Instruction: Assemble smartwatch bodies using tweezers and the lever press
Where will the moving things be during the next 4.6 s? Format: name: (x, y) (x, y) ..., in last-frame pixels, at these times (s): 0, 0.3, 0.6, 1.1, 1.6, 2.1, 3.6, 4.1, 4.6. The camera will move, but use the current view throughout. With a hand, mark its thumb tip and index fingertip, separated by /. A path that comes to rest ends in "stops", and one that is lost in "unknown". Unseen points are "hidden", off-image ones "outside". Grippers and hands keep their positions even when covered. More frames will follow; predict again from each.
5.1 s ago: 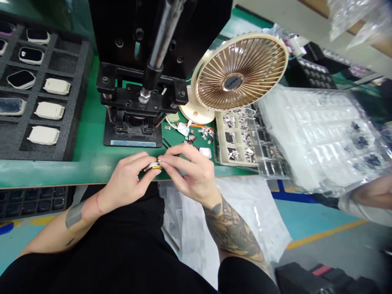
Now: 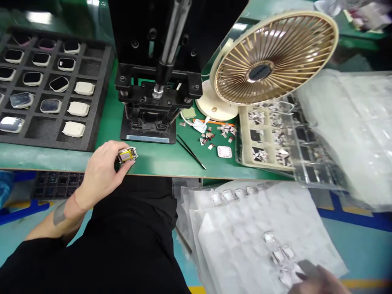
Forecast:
smartwatch body with yellow battery: (127, 154) (132, 148) (137, 146) (138, 137) (141, 141) (145, 145) (145, 118) hidden hidden
smartwatch body with yellow battery: (51, 105) (51, 105) (51, 105) (51, 105) (51, 105) (51, 105) (51, 105) (53, 107) (92, 121)
cream watch back cover: hidden hidden (164, 131) (143, 136) (142, 139) (145, 143) (145, 117) hidden hidden
left hand: (131, 158)/(129, 149) (143, 155)/(144, 141) (145, 146)/(142, 145) (139, 143)/(143, 124) (141, 143)/(143, 132) (146, 152)/(149, 139) (150, 142)/(153, 126) (52, 108)/(58, 105) unknown

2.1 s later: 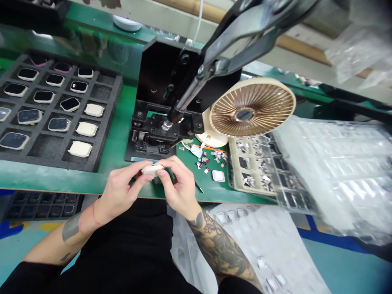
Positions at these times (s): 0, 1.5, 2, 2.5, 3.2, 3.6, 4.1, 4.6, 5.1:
smartwatch body with yellow battery: (152, 171) (152, 143) hidden hidden hidden hidden hidden hidden hidden
smartwatch body with yellow battery: (59, 124) (59, 124) (61, 124) (101, 142) (165, 170) (163, 170) (160, 168) (169, 172) (168, 177)
cream watch back cover: (152, 168) (152, 142) hidden hidden hidden hidden hidden hidden hidden
black tweezers: (199, 188) (199, 188) (199, 188) (200, 186) (202, 182) (198, 180) (204, 175) outside (185, 178)
left hand: (152, 177)/(156, 165) (155, 166)/(158, 151) (61, 126)/(65, 122) unknown

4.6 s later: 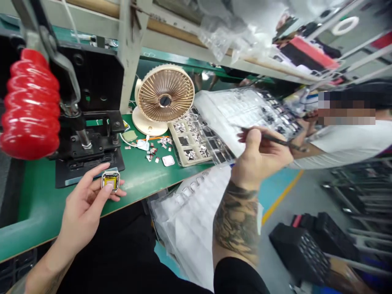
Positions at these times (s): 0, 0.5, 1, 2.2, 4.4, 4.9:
smartwatch body with yellow battery: (110, 180) (114, 186) (114, 186) (110, 191) (97, 200) hidden
black tweezers: (273, 139) (137, 175) stops
left hand: (113, 182)/(109, 166) (116, 187)/(114, 180) (115, 189)/(112, 179) (120, 192)/(123, 191) (96, 198)/(100, 187) unknown
right hand: (252, 138)/(246, 143) (157, 162)/(149, 159) (183, 122)/(181, 123) (121, 184)/(116, 185) (290, 162)/(290, 153) outside

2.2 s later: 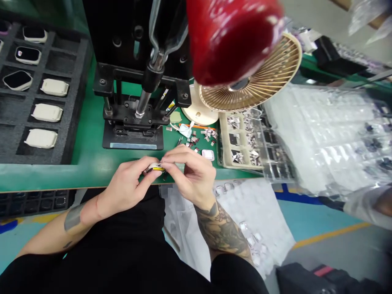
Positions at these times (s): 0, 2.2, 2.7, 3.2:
smartwatch body with yellow battery: (156, 167) (132, 170) hidden hidden
left hand: (158, 171)/(161, 171) (130, 169)/(134, 160) unknown
right hand: (163, 164)/(162, 164) outside unknown

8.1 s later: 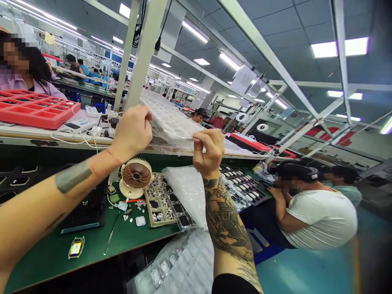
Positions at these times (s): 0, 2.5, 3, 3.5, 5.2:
clear tray full of watch back covers: (171, 121) outside outside outside (131, 259)
left hand: (146, 124)/(150, 126) outside unknown

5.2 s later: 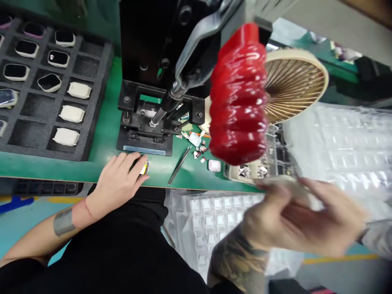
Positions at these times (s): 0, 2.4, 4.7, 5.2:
smartwatch body with yellow battery: (143, 167) (134, 157) (148, 113) hidden
cream watch back cover: hidden (134, 155) (148, 113) hidden
black tweezers: (179, 164) (179, 164) (176, 170) (237, 170)
left hand: (146, 173)/(147, 157) (137, 163)/(139, 149) (59, 73)/(52, 81) unknown

